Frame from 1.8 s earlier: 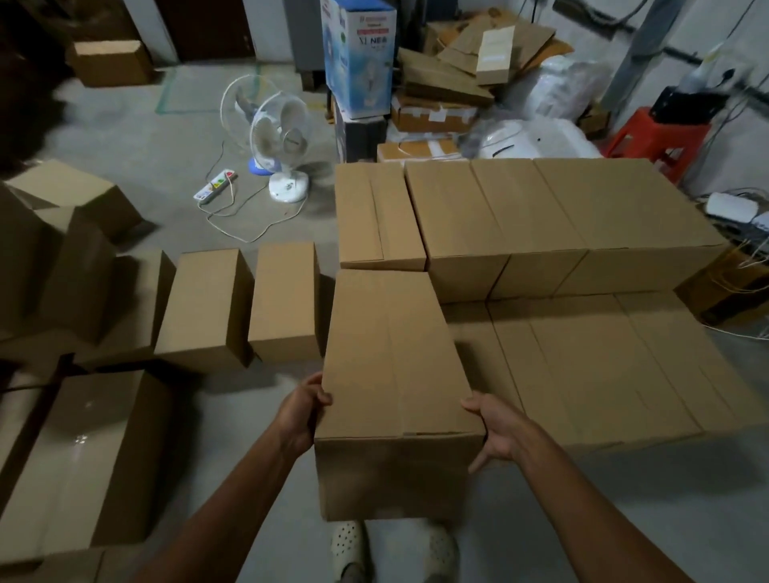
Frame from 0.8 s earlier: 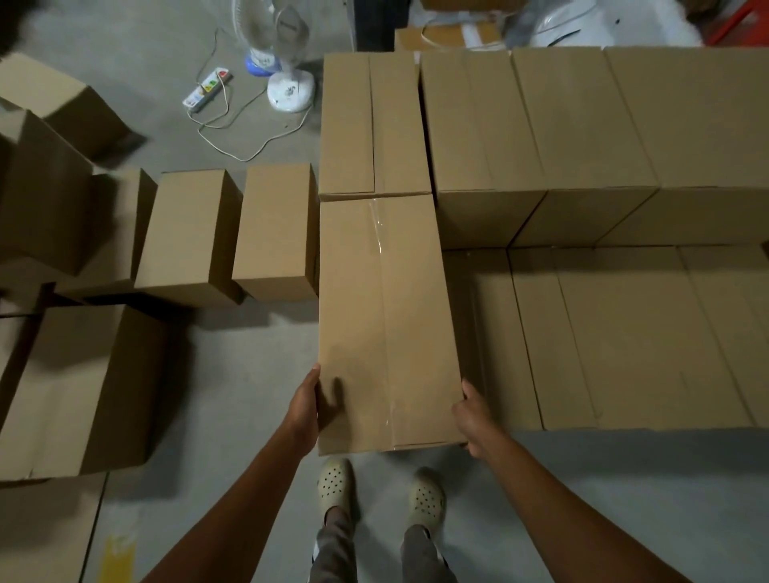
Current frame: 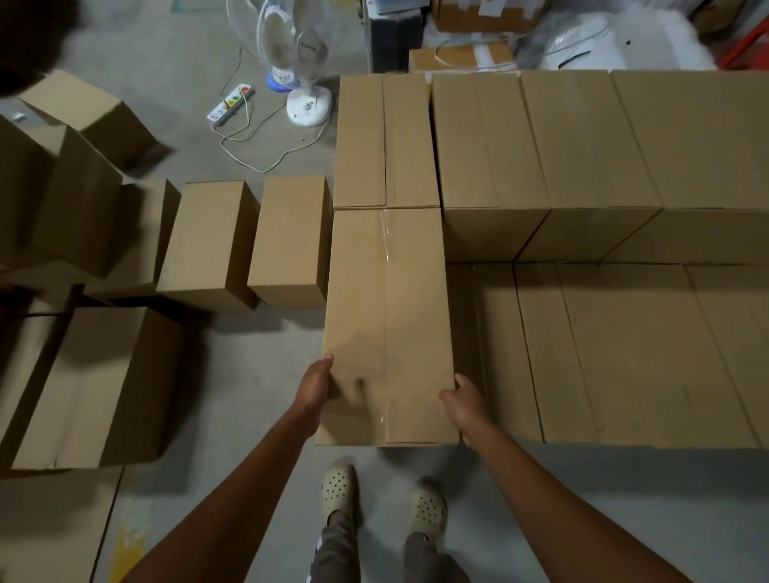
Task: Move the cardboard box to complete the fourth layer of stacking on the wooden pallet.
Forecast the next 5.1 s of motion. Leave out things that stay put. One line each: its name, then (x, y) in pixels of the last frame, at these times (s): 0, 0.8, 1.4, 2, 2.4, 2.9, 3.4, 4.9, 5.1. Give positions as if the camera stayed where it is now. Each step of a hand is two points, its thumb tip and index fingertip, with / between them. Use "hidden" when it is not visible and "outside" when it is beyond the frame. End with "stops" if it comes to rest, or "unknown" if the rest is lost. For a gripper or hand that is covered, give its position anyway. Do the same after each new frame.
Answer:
brown cardboard box with taped seam: (99, 387) (99, 387) (99, 387) (99, 387) (99, 387) (99, 387) (102, 375) outside outside
left hand: (330, 355)/(343, 365) (130, 555)/(117, 445) outside outside outside outside (16, 433)/(33, 439) outside outside
right hand: (443, 396)/(449, 381) (320, 504)/(351, 395) outside outside outside (62, 405)/(76, 414) (92, 432)/(108, 447) outside outside

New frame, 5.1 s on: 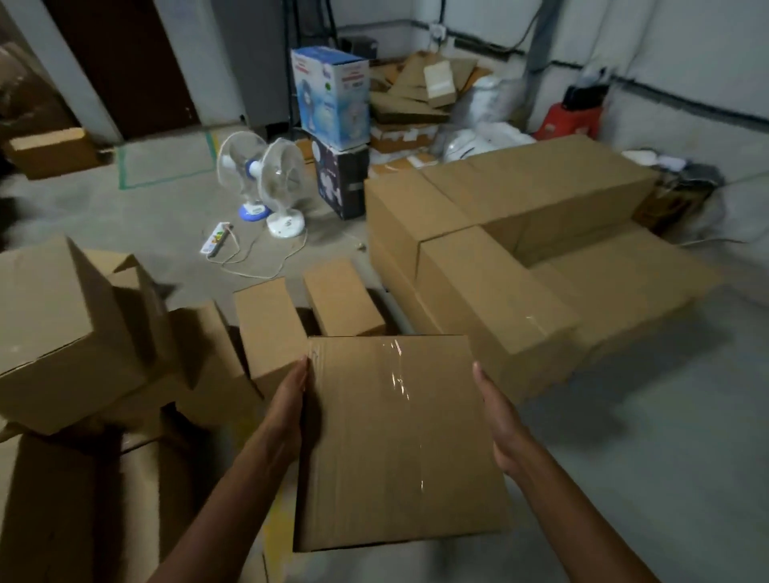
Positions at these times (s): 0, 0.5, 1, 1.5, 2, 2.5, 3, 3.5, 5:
brown cardboard box with taped seam: (399, 439) (641, 510) (746, 490) (744, 377) (668, 292) (596, 295) (544, 294) (528, 291) (533, 286)
left hand: (312, 356)/(340, 371) (616, 383)/(617, 412) (736, 338)/(754, 369) (760, 267)/outside (733, 250)/(724, 238) (667, 273)/(636, 271) (589, 308)/(597, 305) (578, 322)/(573, 323) (594, 290)/(588, 302)
right hand: (474, 355)/(458, 361) outside outside outside outside (705, 258)/(695, 266) (651, 293)/(643, 294) (638, 305)/(626, 286) (648, 274)/(637, 269)

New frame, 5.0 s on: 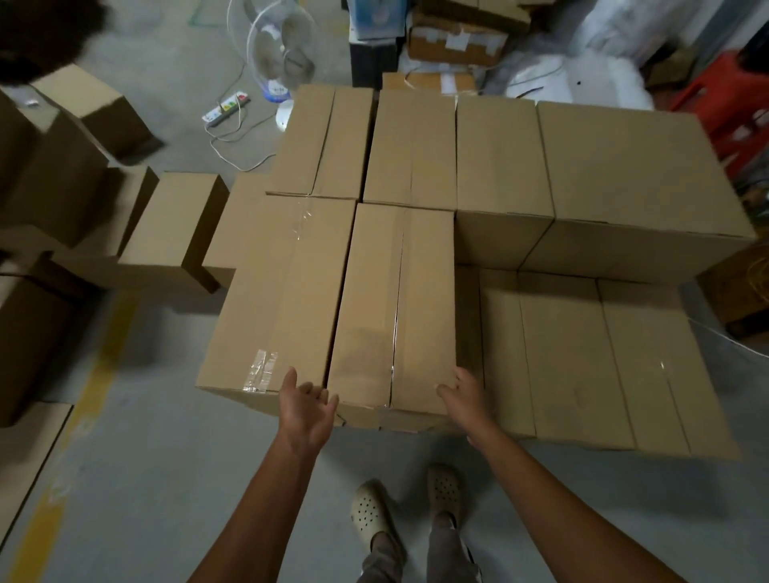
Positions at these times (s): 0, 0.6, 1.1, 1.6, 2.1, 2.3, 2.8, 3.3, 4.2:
brown cardboard box with taped seam: (394, 310) (429, 301) stops
tan cardboard box: (234, 226) (234, 226) (234, 226) (234, 226) (234, 226) (234, 226) (234, 226) (234, 226) (255, 220)
left hand: (294, 367)/(316, 375) (320, 458)/(303, 390) outside outside outside outside outside (107, 142)/(117, 144) (213, 240)/(227, 246)
right hand: (438, 387)/(453, 368) (449, 468)/(484, 415) outside outside outside outside (56, 148)/(78, 133) (173, 156)/(177, 157) (276, 245)/(270, 262)

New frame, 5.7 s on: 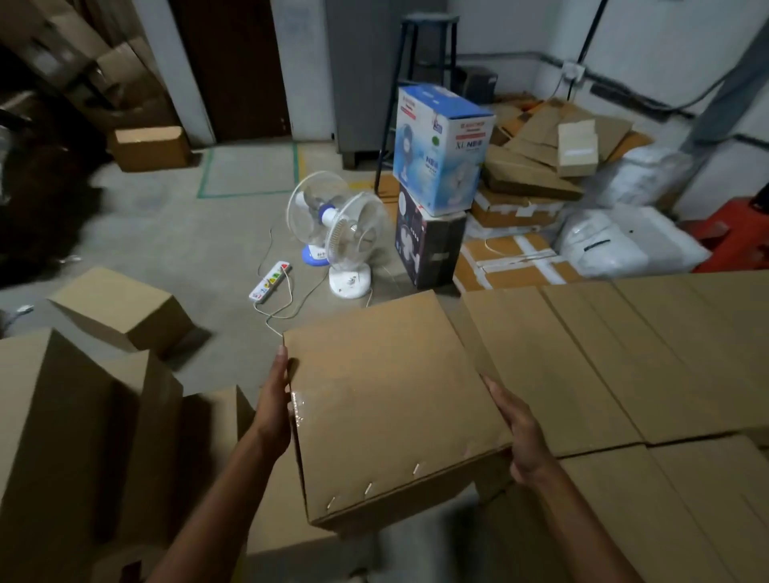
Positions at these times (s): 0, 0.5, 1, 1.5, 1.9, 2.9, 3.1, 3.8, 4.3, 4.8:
tan cardboard box: (394, 409) (432, 497) outside outside outside hidden hidden outside outside outside
left hand: (297, 351)/(322, 359) (298, 460)/(331, 450) outside unknown
right hand: (489, 378)/(469, 372) (625, 512)/(583, 518) outside unknown

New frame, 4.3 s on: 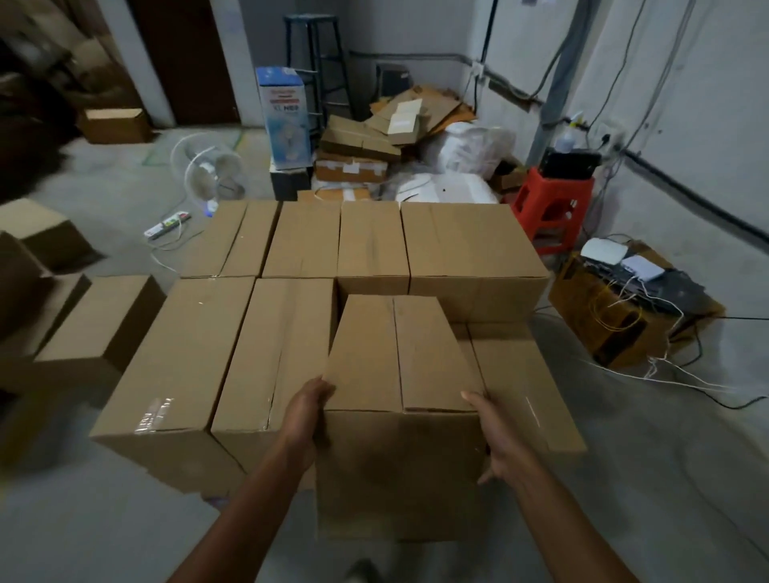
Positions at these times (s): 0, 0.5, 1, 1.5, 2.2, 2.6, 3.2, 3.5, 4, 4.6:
tan cardboard box: (400, 409) (389, 380) (378, 366) (375, 363) (373, 351) (374, 350) (378, 357) stops
left hand: (330, 383)/(344, 383) (330, 385)/(349, 384) (312, 415)/(330, 407) (304, 423)/(328, 434) (318, 413)/(336, 416) (333, 439)/(326, 405) (342, 356)/(325, 337) (329, 357)/(306, 325) (243, 579)/(207, 519) outside
right hand: (460, 390)/(467, 403) (441, 378)/(450, 383) (434, 411)/(439, 402) (424, 419)/(428, 408) (419, 410)/(429, 384) (396, 425)/(384, 384) (377, 363)/(392, 335) (393, 353)/(421, 316) (330, 539)/(357, 453) outside

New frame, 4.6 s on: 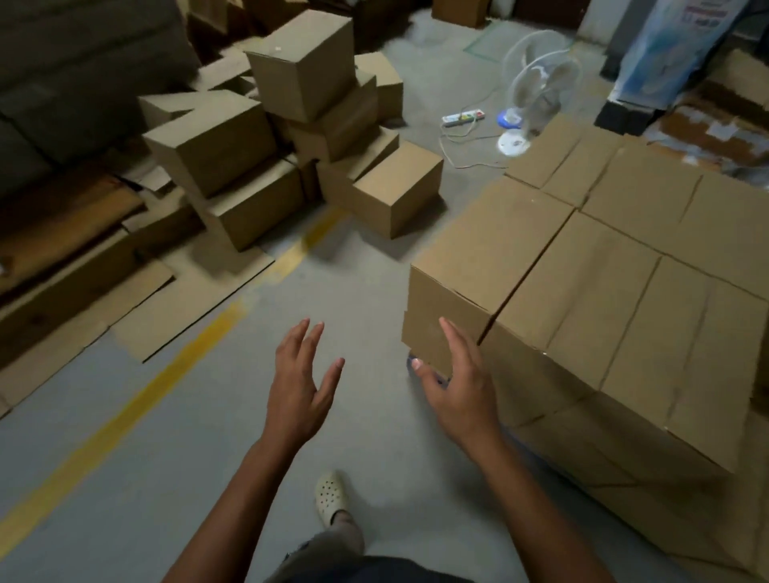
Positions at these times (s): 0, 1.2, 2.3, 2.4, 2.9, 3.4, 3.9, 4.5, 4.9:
tan cardboard box: (399, 186) (399, 186) (399, 186) (399, 178) (408, 187) (422, 194) (432, 199) (415, 171) (417, 126)
left hand: (339, 358)/(322, 326) (329, 88)/(324, 84) (368, 143)/(368, 150) (372, 161)/(367, 164) (374, 170)/(373, 179) (395, 186)/(398, 187) (391, 179)/(394, 187) (410, 98)/(410, 118) (413, 34)/(423, 48)
right hand: (416, 359)/(441, 318) (367, 108)/(385, 95) (385, 164)/(395, 165) (385, 175)/(394, 175) (391, 198)/(402, 199) (411, 188)/(423, 199) (428, 198)/(432, 211) (463, 117)/(461, 136) (475, 61)/(460, 73)

